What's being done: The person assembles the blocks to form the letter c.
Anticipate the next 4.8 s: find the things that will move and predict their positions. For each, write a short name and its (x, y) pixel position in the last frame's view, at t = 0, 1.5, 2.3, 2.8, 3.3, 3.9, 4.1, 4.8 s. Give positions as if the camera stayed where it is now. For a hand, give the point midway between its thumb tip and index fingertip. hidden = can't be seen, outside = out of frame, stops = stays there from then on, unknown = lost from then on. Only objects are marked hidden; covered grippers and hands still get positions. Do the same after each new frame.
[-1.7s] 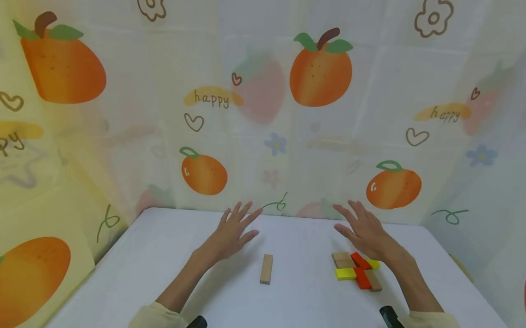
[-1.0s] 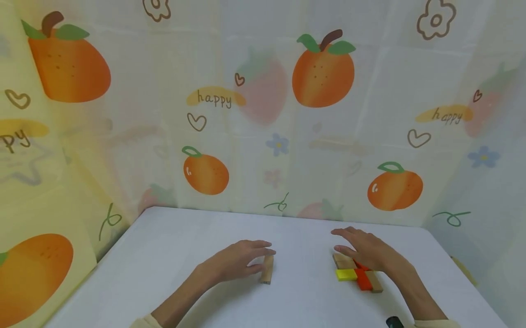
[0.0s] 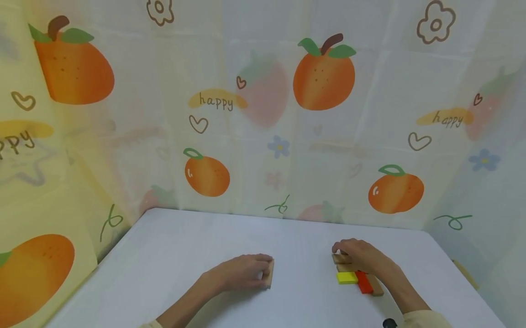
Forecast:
long plain wooden block: (269, 273) (280, 290) (277, 306) stops
plain wooden block: (339, 259) (308, 264) (294, 284) stops
left hand: (259, 281) (272, 297) (269, 312) (270, 307) (270, 307) (271, 306) (270, 307) (275, 296)
right hand: (332, 261) (304, 263) (289, 281) (288, 280) (287, 279) (286, 279) (287, 280) (297, 272)

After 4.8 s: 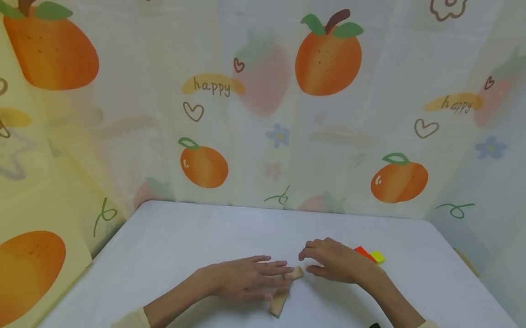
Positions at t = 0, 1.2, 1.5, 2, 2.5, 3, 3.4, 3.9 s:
plain wooden block: (294, 274) (293, 273) (293, 273) (287, 264) (282, 265) (283, 266) (287, 263) (287, 263)
right hand: (299, 266) (322, 260) (330, 259) (318, 263) (284, 262) (281, 263) (284, 253) (316, 248)

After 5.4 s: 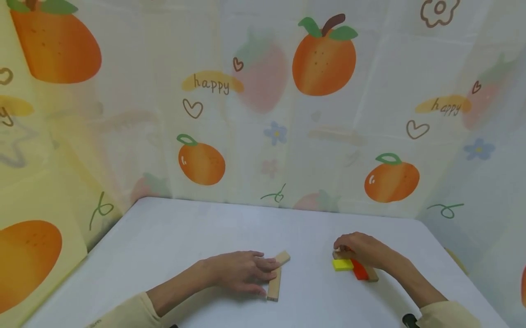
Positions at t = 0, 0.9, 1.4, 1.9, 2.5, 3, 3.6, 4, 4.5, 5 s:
plain wooden block: (341, 255) (334, 251) (323, 255) (304, 273) (282, 312) (279, 309) stops
right hand: (332, 255) (326, 251) (318, 253) (301, 279) (278, 312) (271, 309) stops

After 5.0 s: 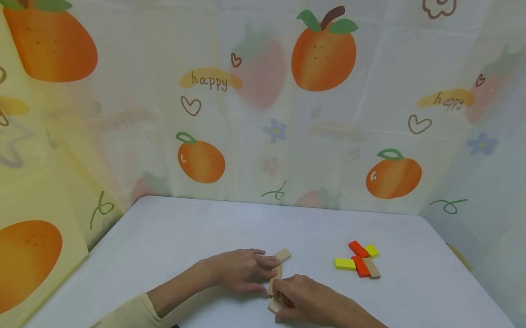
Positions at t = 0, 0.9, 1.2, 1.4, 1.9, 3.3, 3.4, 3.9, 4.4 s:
yellow block: (345, 263) (345, 263) (345, 263) (343, 263) (325, 256) (300, 252) stops
right hand: (270, 309) (296, 278) (323, 263) (335, 263) (318, 256) (293, 253) stops

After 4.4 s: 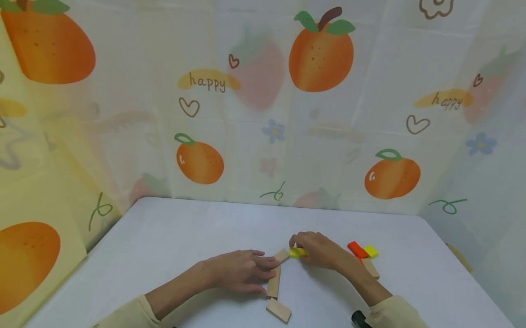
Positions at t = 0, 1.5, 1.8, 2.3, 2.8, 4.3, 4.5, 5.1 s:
red block: (359, 268) (359, 268) (357, 266) (348, 269) (345, 266) (308, 321) (305, 322) (302, 322)
right hand: (290, 253) (343, 258) (355, 270) (340, 262) (337, 269) (301, 327) outside (296, 327)

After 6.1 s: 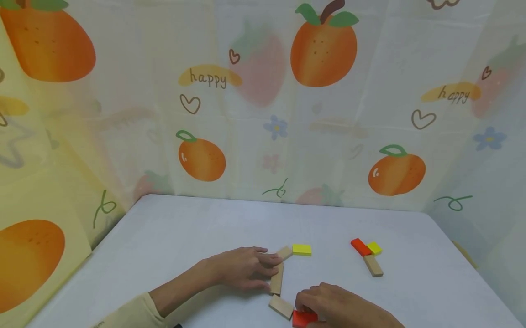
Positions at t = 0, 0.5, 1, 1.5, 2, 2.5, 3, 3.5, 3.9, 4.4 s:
red block: (361, 247) (361, 247) (361, 247) (361, 247) (359, 248) (359, 245) (354, 243) (346, 243) (340, 244) (329, 248)
right hand: (297, 323) (297, 323) (296, 318) (314, 279) (348, 245) (350, 247) (344, 246) (335, 246) (329, 248) (317, 251)

